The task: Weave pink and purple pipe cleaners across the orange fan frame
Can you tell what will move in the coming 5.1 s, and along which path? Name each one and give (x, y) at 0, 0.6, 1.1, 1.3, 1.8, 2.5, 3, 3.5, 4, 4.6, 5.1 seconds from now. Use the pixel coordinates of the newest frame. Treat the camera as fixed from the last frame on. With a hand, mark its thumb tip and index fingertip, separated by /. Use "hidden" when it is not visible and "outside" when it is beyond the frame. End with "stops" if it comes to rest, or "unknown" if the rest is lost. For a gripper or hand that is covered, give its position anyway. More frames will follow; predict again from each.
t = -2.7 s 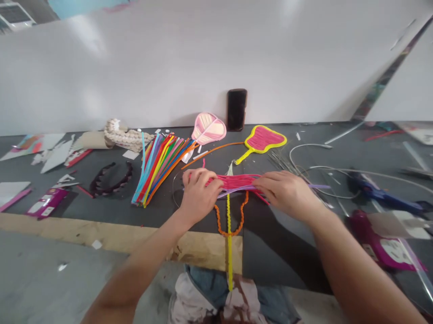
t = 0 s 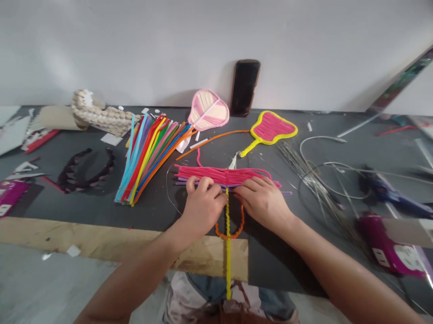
left hand: (226, 197)/(227, 200) (232, 204)/(226, 202) (232, 204)/(226, 199) (186, 170)/(188, 170) (208, 188)/(208, 186) (230, 203)/(228, 187) (230, 204)/(229, 188) (232, 206)/(228, 189) (230, 207)/(228, 190) (234, 210)/(228, 191) (236, 210)/(228, 189)
right hand: (238, 190)/(237, 194) (235, 186)/(240, 192) (236, 185)/(240, 191) (235, 185)/(240, 191) (281, 190)/(280, 185) (281, 188)/(279, 188) (272, 176)/(273, 165) (243, 187)/(242, 191) (242, 184)/(242, 188) (239, 182)/(241, 189) (239, 182)/(240, 189)

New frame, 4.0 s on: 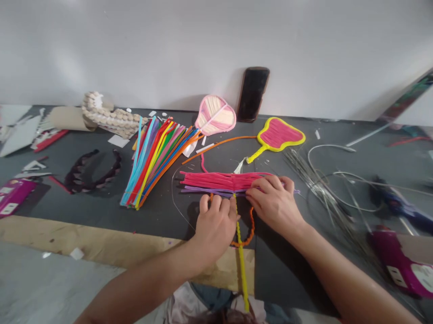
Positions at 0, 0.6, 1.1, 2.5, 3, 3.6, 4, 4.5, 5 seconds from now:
left hand: (236, 214)/(234, 196) (240, 217)/(235, 198) (242, 218)/(235, 196) (241, 216)/(234, 196) (241, 217)/(234, 197) (242, 217)/(234, 198) (185, 191)/(184, 181) (196, 196)/(194, 194) (227, 197)/(224, 194)
right hand: (249, 191)/(249, 196) (247, 189)/(248, 196) (246, 189)/(247, 196) (257, 202)/(257, 197) (246, 190)/(242, 191) (241, 189)/(242, 190) stops

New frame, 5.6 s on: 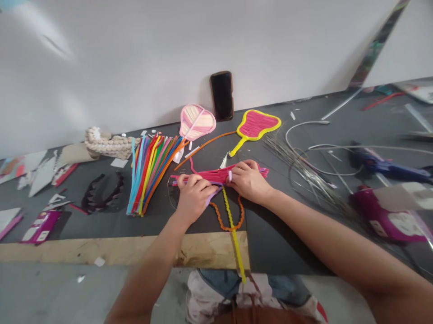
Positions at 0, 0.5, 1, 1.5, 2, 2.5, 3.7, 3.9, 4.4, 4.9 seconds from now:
left hand: (213, 189)/(218, 189) (220, 186)/(222, 185) (217, 184)/(217, 189) (218, 184)/(218, 188) (218, 183)/(220, 184) (220, 184)/(221, 186) (217, 181)/(219, 185) (217, 181)/(218, 185) (214, 182)/(212, 189) (209, 176)/(187, 158)
right hand: (226, 182)/(230, 183) (226, 182)/(230, 183) (226, 182)/(228, 182) (229, 180)/(228, 182) (226, 180)/(226, 183) (224, 180)/(225, 183) (220, 183)/(220, 182) (223, 180)/(222, 184) (230, 183)/(228, 186) (232, 185)/(229, 188)

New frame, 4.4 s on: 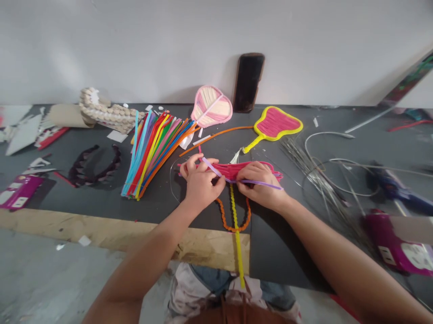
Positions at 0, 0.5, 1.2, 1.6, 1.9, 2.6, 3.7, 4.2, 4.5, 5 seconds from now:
left hand: (222, 176)/(218, 183) (218, 169)/(200, 145) (224, 178)/(231, 181) (225, 181)/(232, 183) (222, 182)/(230, 184) (216, 186)/(231, 182) (217, 184)/(227, 182) (223, 186)/(229, 182) stops
right hand: (240, 181)/(237, 184) (242, 183)/(238, 186) (241, 182)/(238, 186) (242, 182)/(240, 184) (272, 164)/(264, 156) (240, 182)/(235, 185) (242, 181)/(235, 184) (245, 180)/(239, 184) (265, 169)/(258, 171) (262, 180)/(259, 169)

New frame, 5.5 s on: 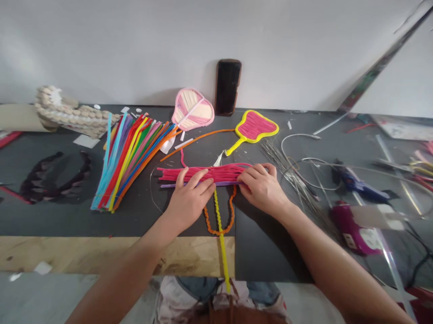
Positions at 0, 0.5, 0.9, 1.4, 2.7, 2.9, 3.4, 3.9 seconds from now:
orange fan frame with yellow handle and pink weave: (215, 192) (215, 192) (224, 198) (226, 200) (228, 205) stops
purple pipe cleaner: (216, 184) (216, 184) (225, 190) (225, 192) (225, 195) stops
left hand: (204, 191)/(218, 188) (206, 193)/(218, 188) (229, 218)/(225, 194) (230, 219)/(229, 194) (177, 172)/(181, 171) (130, 173)/(130, 161) (113, 173)/(115, 175) (132, 170)/(129, 174)
right hand: (242, 181)/(239, 183) (253, 180)/(253, 184) (267, 181)/(265, 185) (224, 209)/(221, 182) (233, 194)/(226, 194) (244, 193)/(237, 192) (246, 193)/(239, 195) (249, 191)/(240, 192)

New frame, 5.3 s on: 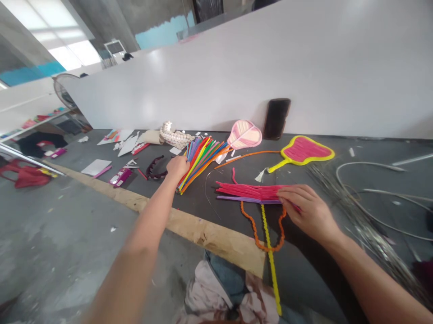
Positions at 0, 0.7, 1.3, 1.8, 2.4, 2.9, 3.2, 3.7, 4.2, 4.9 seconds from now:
purple pipe cleaner: (189, 152) (196, 141) (226, 164) (275, 155) (232, 182) (227, 161) (243, 173) (236, 179) (325, 199) (326, 202)
pair of purple pipe cleaners: hidden (194, 143) (224, 164) (269, 158) (239, 164) (225, 165) (242, 169) stops
light blue pipe cleaners: (185, 156) (184, 166) (212, 171) (211, 175) (212, 174) (215, 169) (216, 170) (206, 174) (211, 170) (214, 170)
left hand: (188, 162)/(187, 162) (193, 150)/(193, 152) (221, 175)/(220, 175) (213, 181)/(216, 178) (196, 162)/(197, 159) (207, 175)/(210, 169) (203, 165)/(205, 165) (232, 167)/(234, 165) (223, 180)/(231, 164) (255, 202)/(256, 200)
right hand: (282, 198)/(274, 196) (284, 197)/(276, 196) (232, 164)/(233, 174) (289, 149)/(288, 155) (243, 142)/(245, 144) (227, 141)/(230, 146) (248, 154)/(255, 159) (249, 167)/(238, 160) (310, 190)/(294, 183) (296, 203)/(293, 207)

